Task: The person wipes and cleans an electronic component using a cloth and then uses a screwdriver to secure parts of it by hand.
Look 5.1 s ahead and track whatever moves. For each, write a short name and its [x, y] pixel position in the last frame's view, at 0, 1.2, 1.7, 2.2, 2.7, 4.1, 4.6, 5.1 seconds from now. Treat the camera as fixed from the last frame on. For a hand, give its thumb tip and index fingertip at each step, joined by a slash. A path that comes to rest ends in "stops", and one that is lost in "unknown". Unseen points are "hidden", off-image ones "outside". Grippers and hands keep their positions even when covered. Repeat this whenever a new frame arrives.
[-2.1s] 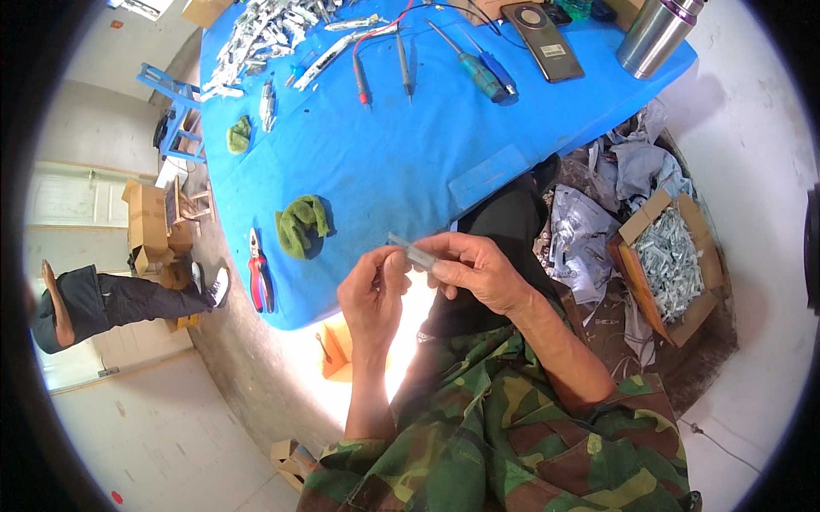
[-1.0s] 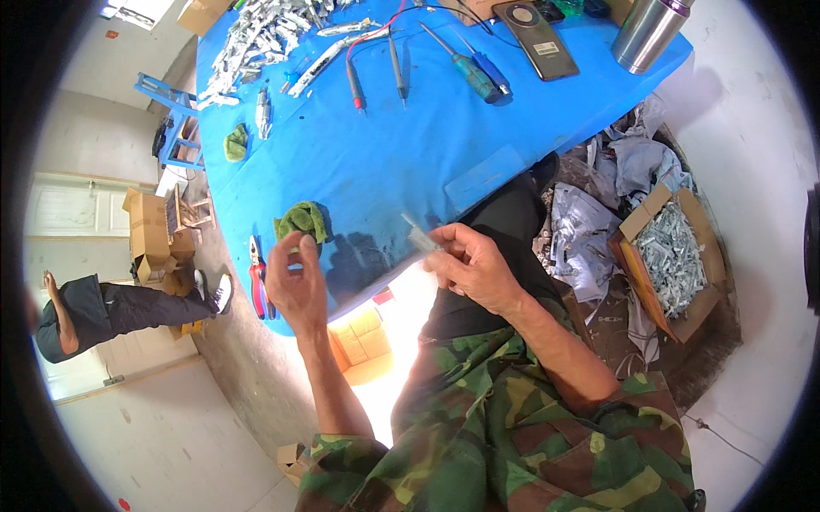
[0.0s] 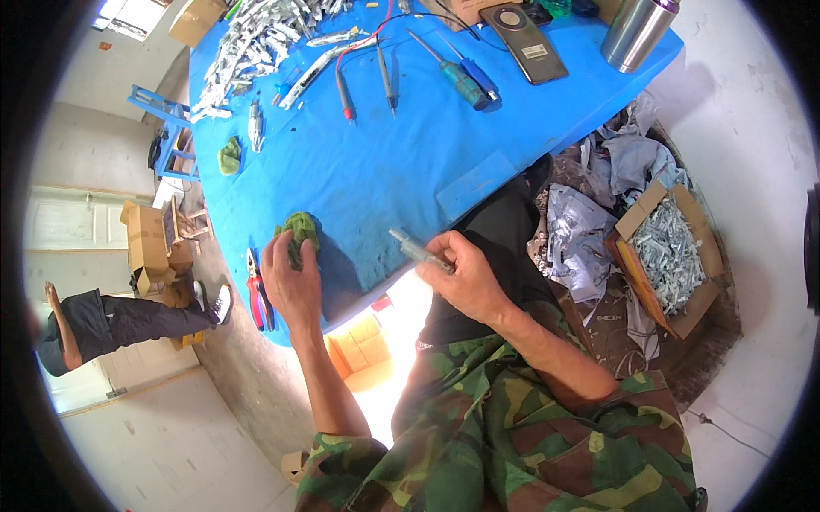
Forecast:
green-handled screwdriver: [455, 74] [455, 74] [442, 70] [362, 216] [358, 294] [346, 320] stops
left hand: [303, 244]/[289, 233] [450, 114]/[420, 104] [454, 88]/[423, 90] [348, 266]/[362, 233] [341, 340]/[341, 321] [327, 358]/[312, 332] [331, 351]/[316, 326] [330, 340]/[320, 324]
right hand: [419, 269]/[427, 254] [411, 271]/[423, 255] [410, 272]/[423, 257] [418, 262]/[421, 254] [421, 263]/[422, 267] [427, 264]/[435, 276] stops

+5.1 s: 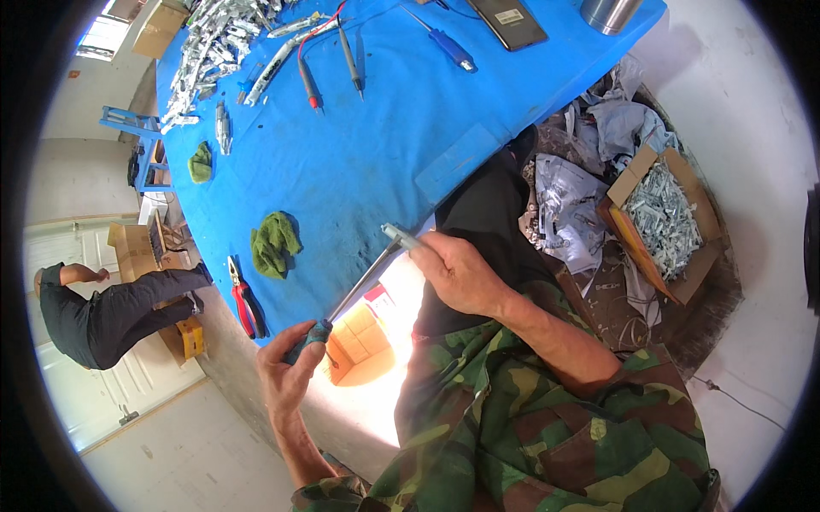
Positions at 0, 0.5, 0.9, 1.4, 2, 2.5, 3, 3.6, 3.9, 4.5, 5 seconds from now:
green-handled screwdriver: [334, 314] [335, 315] [334, 317] [334, 320] [336, 322] [341, 323] [348, 329] [352, 329] [356, 331] [357, 324] [357, 324]
left hand: [321, 342]/[310, 325] [319, 344]/[311, 325] [324, 348]/[312, 330] [325, 352]/[309, 329] [320, 358]/[312, 329] [328, 362]/[318, 336] [338, 366]/[326, 338] [352, 356]/[341, 334] [353, 356]/[346, 330] [350, 347]/[356, 326] [349, 351]/[356, 333]

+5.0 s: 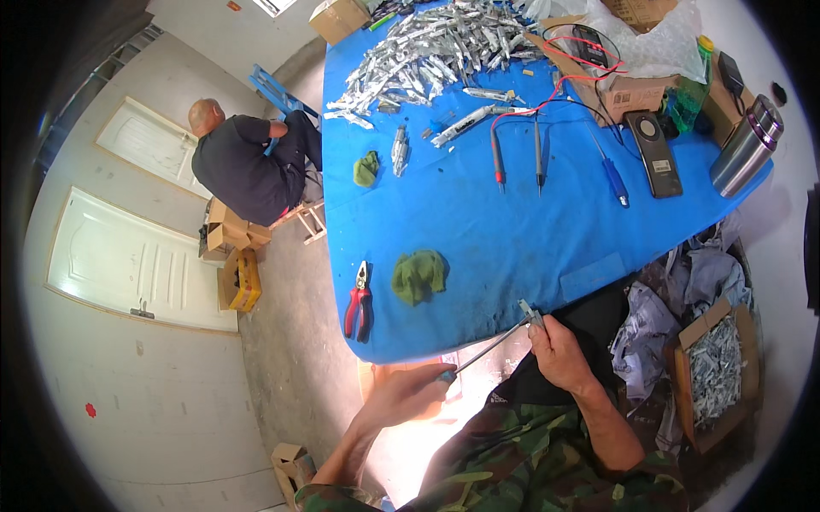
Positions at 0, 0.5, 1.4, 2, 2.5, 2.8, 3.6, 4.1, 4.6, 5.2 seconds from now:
green-handled screwdriver: [463, 367] [450, 371] [448, 369] [449, 370] [450, 372] [449, 372] [448, 367] [445, 366] stops
left hand: [441, 385]/[449, 374] [435, 388]/[441, 368] [431, 389]/[430, 375] [431, 391]/[430, 376] [434, 389]/[437, 376] [437, 386]/[436, 380] [435, 384]/[435, 371] [436, 377]/[434, 378] [434, 379]/[433, 365] [434, 375]/[429, 367]
right hand: [532, 329]/[535, 335] [522, 331]/[534, 331] stops

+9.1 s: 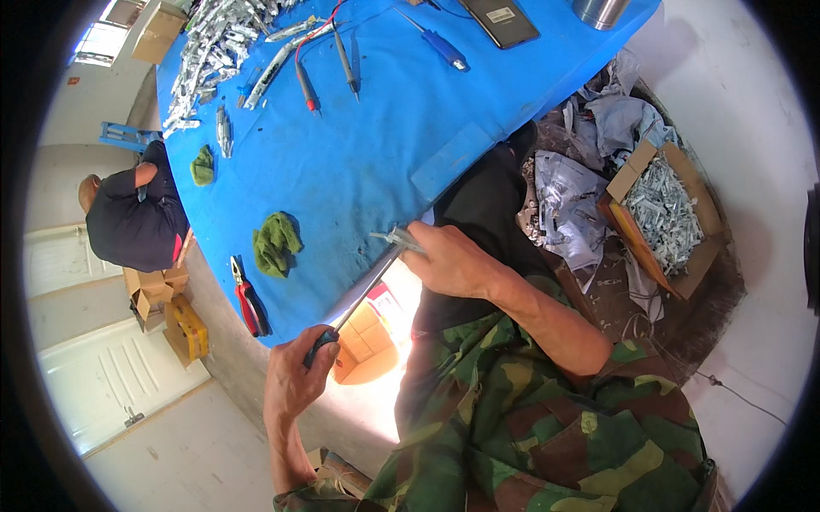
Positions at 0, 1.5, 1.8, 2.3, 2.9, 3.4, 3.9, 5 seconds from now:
silver metal component: [404, 239] [408, 232] [422, 239] [439, 208] [434, 212] [432, 218] [428, 221] [417, 231]
green-handled screwdriver: [342, 323] [365, 311] [356, 318] [368, 317] [373, 319] [372, 318] [369, 317] [362, 320]
left hand: [336, 344]/[330, 334] [354, 322]/[366, 323] [342, 337]/[354, 331] [359, 344]/[366, 330] [367, 342]/[368, 330] [364, 337]/[368, 330] [361, 338]/[362, 325] [353, 342]/[353, 332]
right hand: [404, 252]/[419, 247] [408, 257]/[421, 264] [422, 232]/[407, 249] [448, 202]/[429, 197] [439, 219]/[439, 203] [435, 229]/[439, 212] [432, 234]/[437, 218] [426, 243]/[432, 226]

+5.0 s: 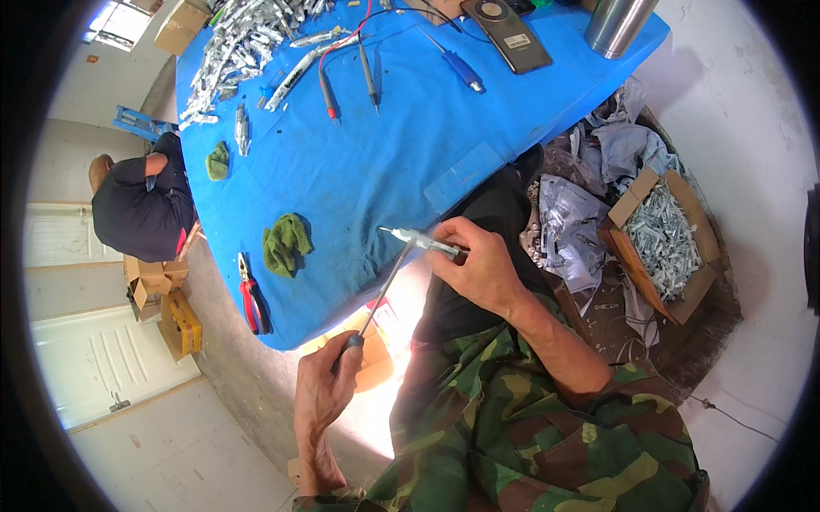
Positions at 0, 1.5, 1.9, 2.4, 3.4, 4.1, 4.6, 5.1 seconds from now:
green-handled screwdriver: [365, 325] [371, 324] [363, 325] [359, 321] [353, 316] [363, 316] [359, 322] [350, 311]
left hand: [355, 345]/[356, 336] [360, 344]/[369, 344] [356, 349]/[351, 337] [358, 345]/[346, 327] [351, 344]/[337, 321] [357, 337]/[353, 323] [354, 349]/[343, 325] [342, 345]/[334, 320]
right hand: [431, 255]/[438, 238] [427, 251]/[435, 253] [427, 251]/[434, 254] [426, 252]/[436, 255] [425, 250]/[435, 251] [427, 252]/[443, 257] stops

